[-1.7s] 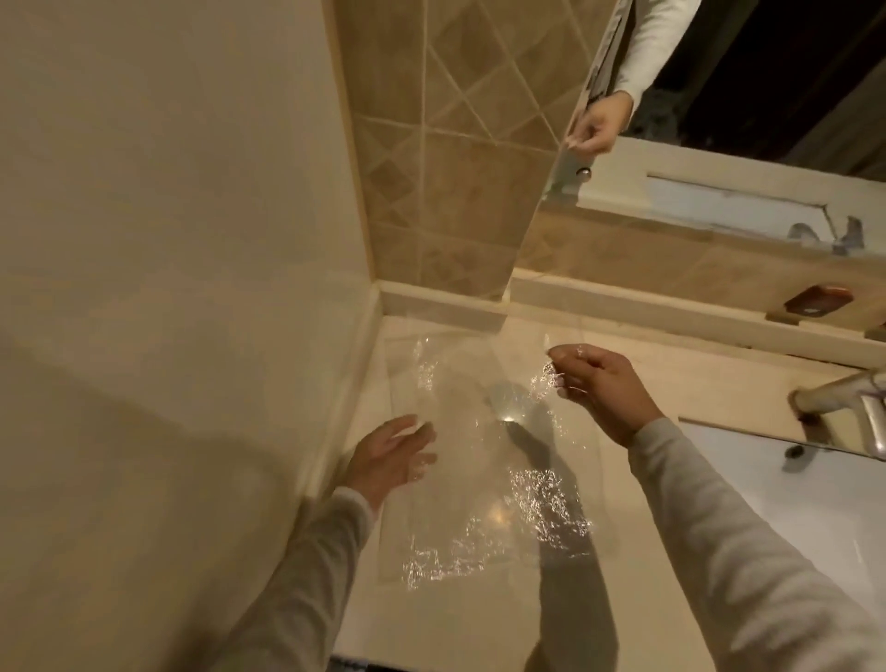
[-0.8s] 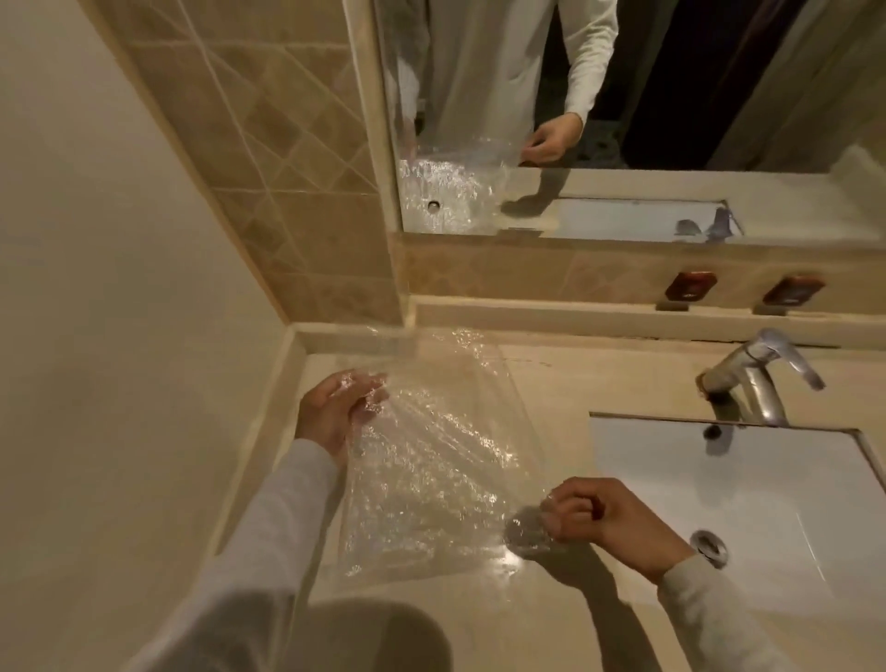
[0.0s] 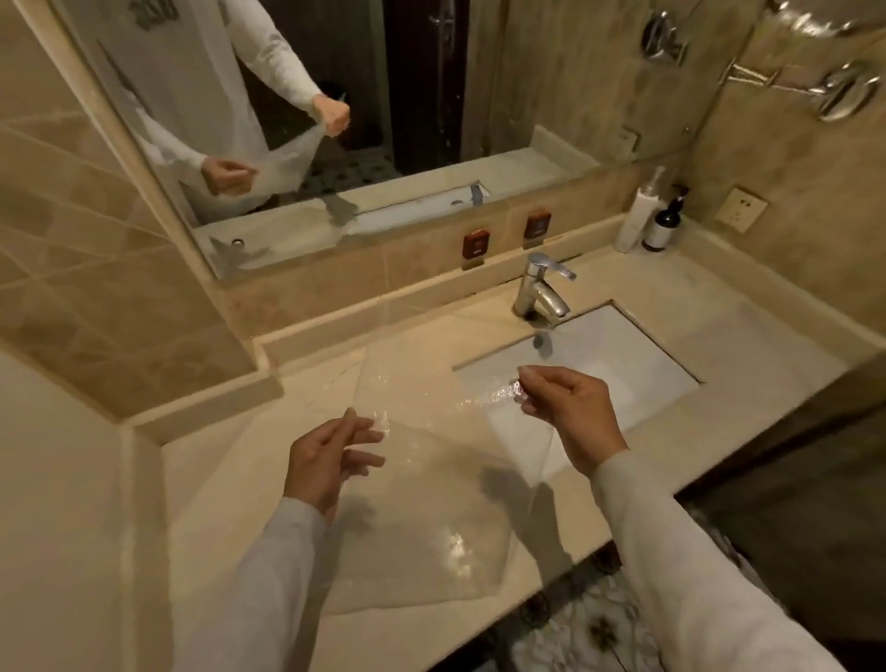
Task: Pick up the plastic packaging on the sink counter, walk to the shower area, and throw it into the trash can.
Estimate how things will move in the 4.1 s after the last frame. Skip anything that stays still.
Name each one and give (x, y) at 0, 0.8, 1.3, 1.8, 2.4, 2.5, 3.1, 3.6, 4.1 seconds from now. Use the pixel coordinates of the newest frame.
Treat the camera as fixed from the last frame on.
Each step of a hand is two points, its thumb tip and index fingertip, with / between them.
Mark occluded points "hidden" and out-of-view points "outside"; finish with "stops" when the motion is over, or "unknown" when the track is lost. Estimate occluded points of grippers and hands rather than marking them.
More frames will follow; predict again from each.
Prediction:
clear plastic packaging bag: (436, 450) (749, 666) outside outside hidden hidden hidden hidden hidden
left hand: (354, 414)/(371, 427) (657, 588)/(651, 609) outside outside unknown
right hand: (524, 376)/(517, 376) (853, 589)/(857, 591) outside outside unknown

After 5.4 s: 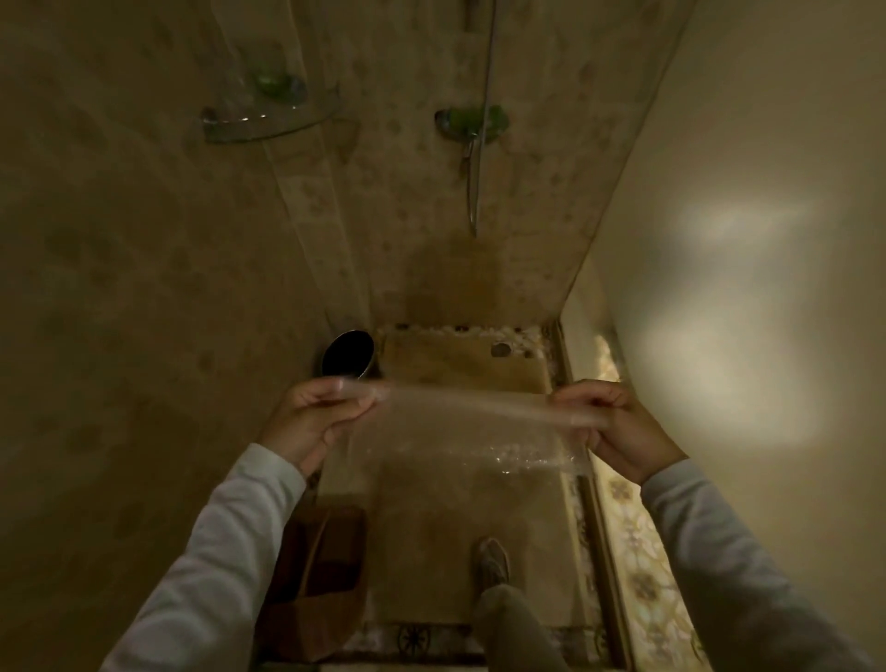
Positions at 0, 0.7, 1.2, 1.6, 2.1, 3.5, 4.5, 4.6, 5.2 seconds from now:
clear plastic packaging bag: (468, 427) (540, 243) (506, 212) (460, 164) (416, 148) (385, 186) (318, 251) (316, 264) (350, 339)
left hand: (375, 411)/(374, 393) (498, 228)/(487, 221) (456, 233)/(444, 233) (467, 176)/(462, 176) (422, 146)/(418, 166) (398, 189)/(379, 199) (295, 254)/(298, 263) (295, 273)/(297, 280) (338, 356)/(343, 353)
right hand: (559, 416)/(550, 405) (614, 236)/(609, 224) (562, 193)/(556, 199) (482, 131)/(477, 134) (420, 144)/(421, 157) (385, 173)/(379, 185) (332, 249)/(320, 250) (329, 264)/(324, 267) (363, 334)/(364, 335)

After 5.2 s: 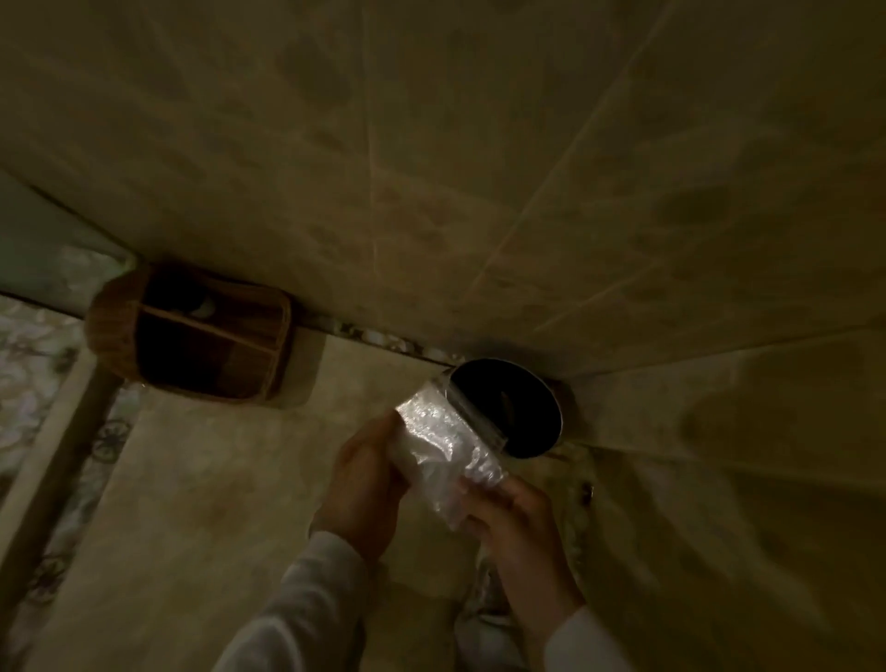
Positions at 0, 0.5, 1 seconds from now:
clear plastic packaging bag: (447, 450) (514, 415) (497, 403)
left hand: (398, 417)/(418, 428) (478, 415)/(482, 420) (484, 408)/(489, 412)
right hand: (454, 491)/(455, 488) (523, 430)/(520, 427) (511, 410)/(513, 410)

